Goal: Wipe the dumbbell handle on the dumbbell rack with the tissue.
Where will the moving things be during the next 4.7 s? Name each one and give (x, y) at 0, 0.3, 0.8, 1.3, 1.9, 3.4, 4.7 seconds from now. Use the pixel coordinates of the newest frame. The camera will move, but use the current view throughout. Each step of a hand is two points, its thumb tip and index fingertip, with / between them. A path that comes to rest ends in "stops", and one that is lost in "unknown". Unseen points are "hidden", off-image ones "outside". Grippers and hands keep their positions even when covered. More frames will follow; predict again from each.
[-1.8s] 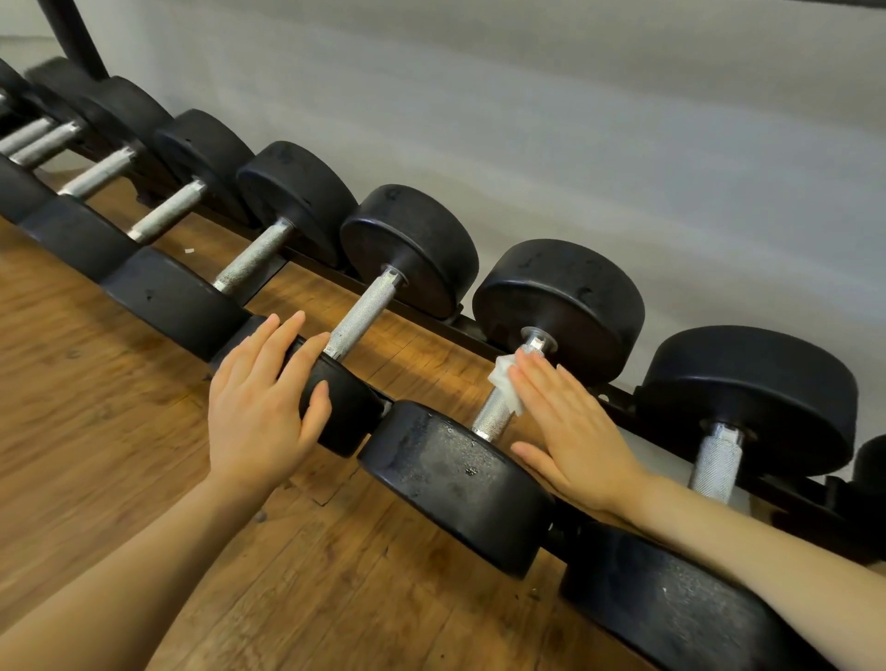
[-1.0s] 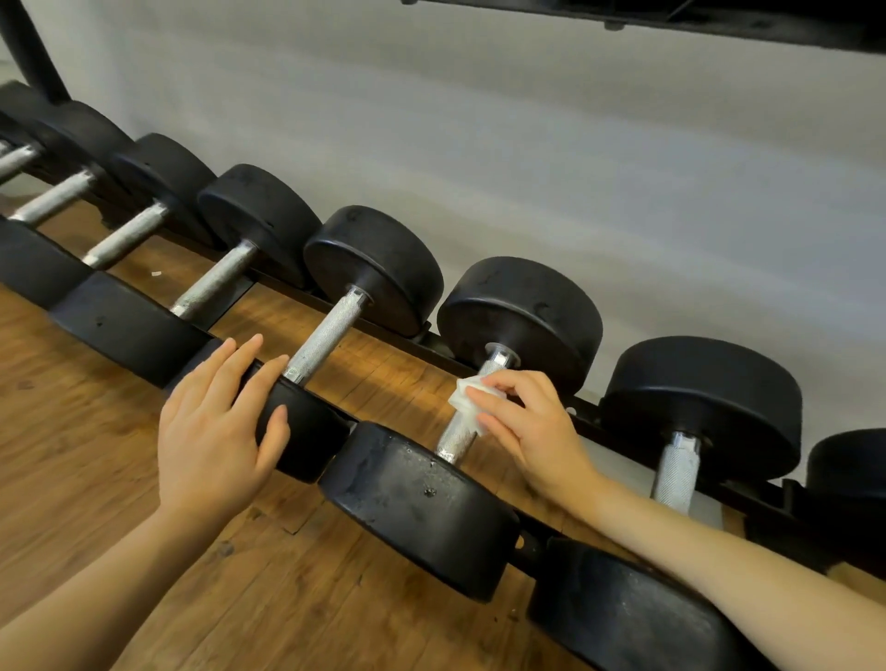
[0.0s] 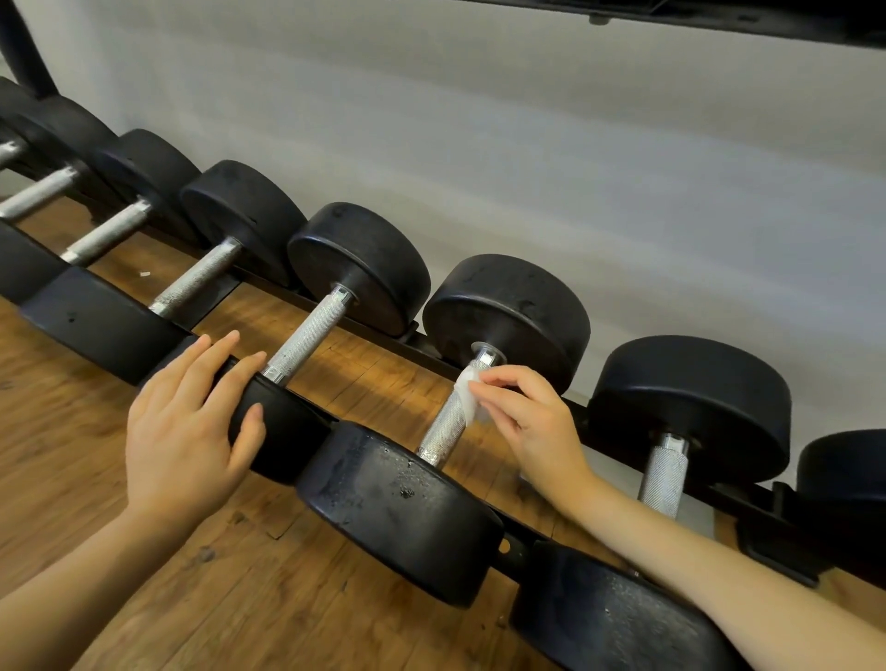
white tissue: (468, 392) (471, 400) (467, 417) (453, 428) (453, 433) (430, 446) (428, 442)
right hand: (484, 404)/(476, 380) (484, 402)/(476, 384) (476, 422)/(464, 401) (467, 429)/(456, 408) (459, 432)/(450, 416) (441, 458)/(423, 432) (443, 462)/(415, 429)

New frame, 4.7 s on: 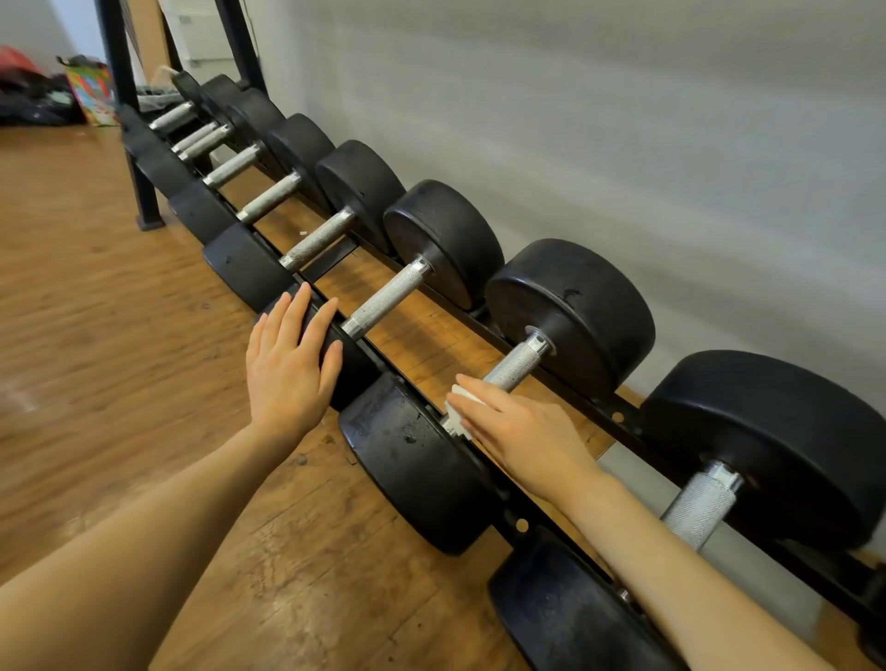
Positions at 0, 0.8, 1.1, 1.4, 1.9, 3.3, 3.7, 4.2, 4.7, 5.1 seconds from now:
white tissue: (461, 408) (464, 407) (472, 402) (460, 411) (490, 373) (473, 350) (410, 420) (379, 428) (357, 412) (360, 426)
left hand: (333, 337)/(325, 300) (333, 338)/(324, 301) (334, 337)/(325, 300) (333, 338)/(324, 301) (335, 337)/(325, 300) (330, 339)/(332, 310) (329, 344)/(331, 307) (325, 355)/(331, 312) (325, 355)/(332, 314) (304, 351)/(325, 317)
right hand: (471, 429)/(452, 394) (474, 426)/(463, 391) (479, 427)/(474, 387) (478, 435)/(464, 387) (497, 414)/(490, 367) (476, 364)/(476, 329) (410, 443)/(423, 395) (336, 485)/(395, 405) (313, 444)/(380, 381) (351, 438)/(374, 409)

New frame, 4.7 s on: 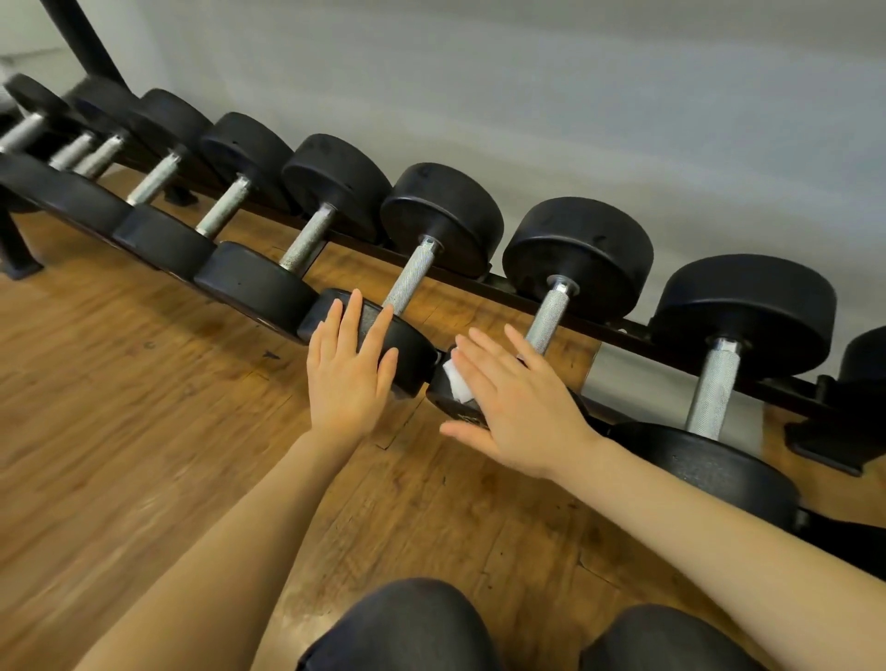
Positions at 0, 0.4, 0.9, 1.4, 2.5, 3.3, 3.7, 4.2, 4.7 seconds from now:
white tissue: (458, 380) (470, 390) (466, 333) (414, 272) (407, 264) (405, 273) (405, 271) (408, 270) (400, 280)
left hand: (388, 345)/(380, 307) (381, 345)/(375, 311) (346, 316)/(338, 289) (356, 289)/(343, 266) (351, 301)/(340, 284) (357, 297)/(349, 288) stops
right hand: (440, 416)/(460, 351) (472, 400)/(470, 375) (469, 343)/(473, 326) (416, 275)/(418, 259) (418, 289)/(412, 254) (411, 289)/(404, 253) (403, 296)/(406, 259) (400, 300)/(412, 260) (389, 294)/(402, 264)

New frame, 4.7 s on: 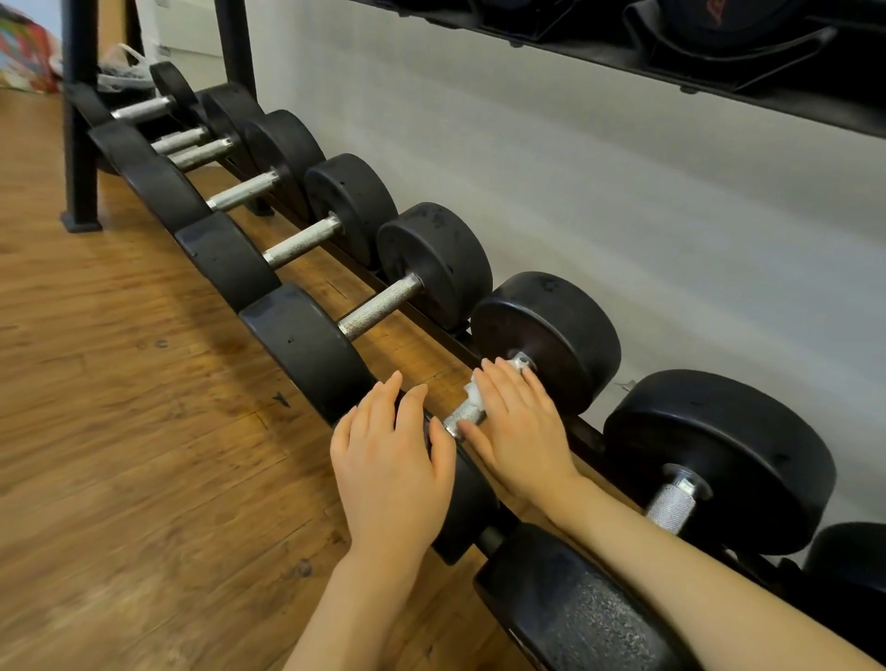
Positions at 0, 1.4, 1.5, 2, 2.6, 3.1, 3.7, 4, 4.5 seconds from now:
white tissue: (475, 394) (483, 380) (490, 373) (497, 377) (508, 373) (509, 369) (504, 377) (515, 377) (513, 372)
right hand: (460, 410)/(481, 374) (493, 398)/(497, 370) (498, 393)/(504, 366) (499, 401)/(501, 377) (486, 417)/(512, 367) (493, 429)/(514, 370) (501, 436)/(509, 370) (502, 439)/(514, 371) (506, 433)/(517, 369)

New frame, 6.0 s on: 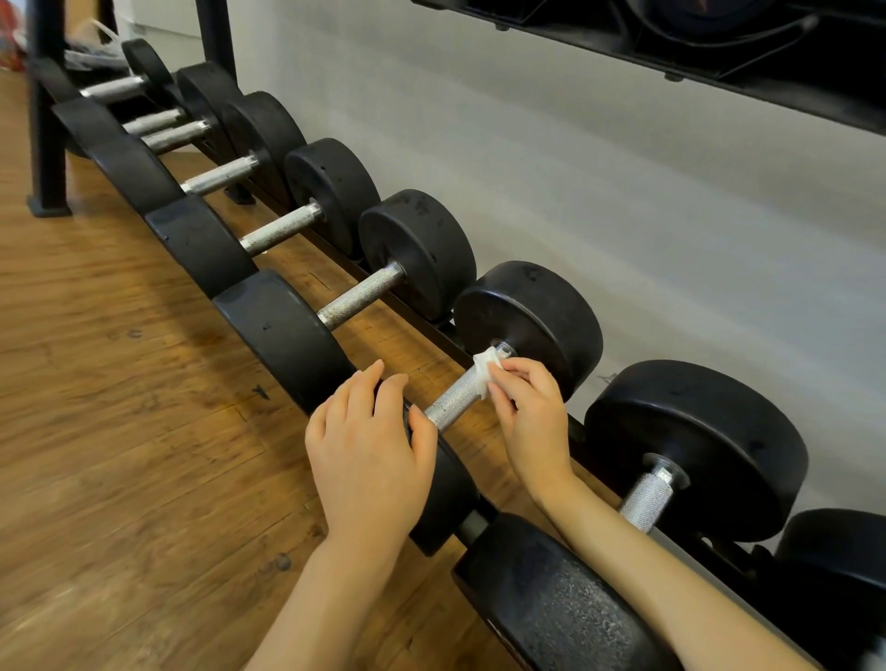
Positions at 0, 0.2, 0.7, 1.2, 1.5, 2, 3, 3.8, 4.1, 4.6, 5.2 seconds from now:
white tissue: (486, 368) (486, 369) (485, 371) (466, 385) (475, 388) (481, 380) (463, 385) (458, 391) (453, 394) (441, 410) (462, 384)
right hand: (492, 389)/(492, 366) (490, 390)/(491, 368) (491, 385)/(490, 360) (470, 403)/(468, 380) (479, 400)/(474, 377) (486, 390)/(483, 368) (473, 390)/(460, 362) (463, 383)/(448, 367) (464, 395)/(450, 371) (457, 415)/(437, 385) (464, 399)/(465, 368)

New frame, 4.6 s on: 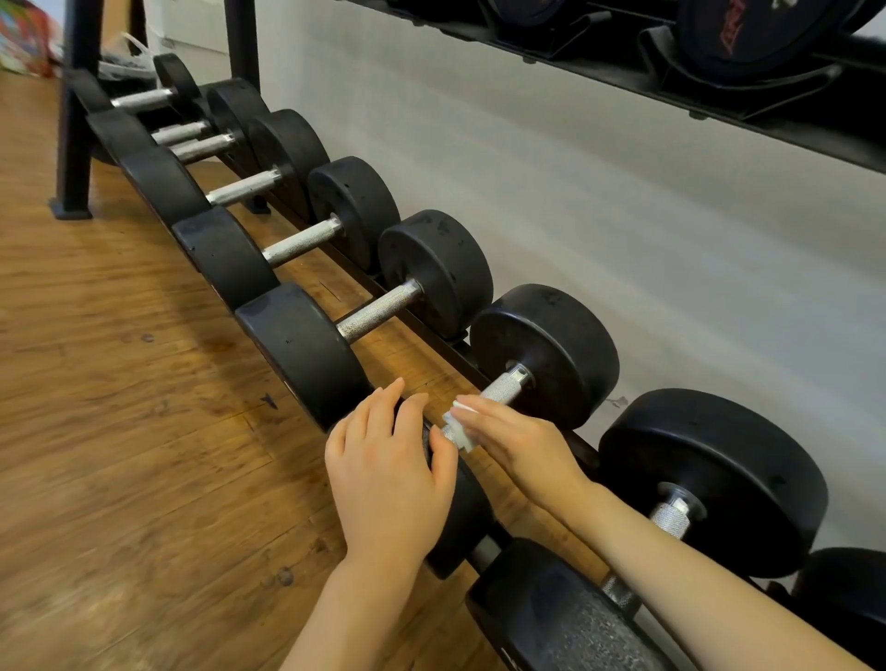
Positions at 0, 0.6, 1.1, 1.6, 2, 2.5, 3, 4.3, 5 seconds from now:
white tissue: (457, 430) (478, 405) (481, 405) (458, 430) (452, 437) (450, 434) (440, 441) (457, 425) (447, 440)
right hand: (472, 437)/(454, 405) (479, 420)/(482, 389) (489, 421)/(485, 397) (470, 437)/(462, 422) (464, 451)/(453, 430) (463, 445)/(456, 421) (464, 446)/(435, 422) (471, 446)/(453, 408) (468, 470)/(444, 424)

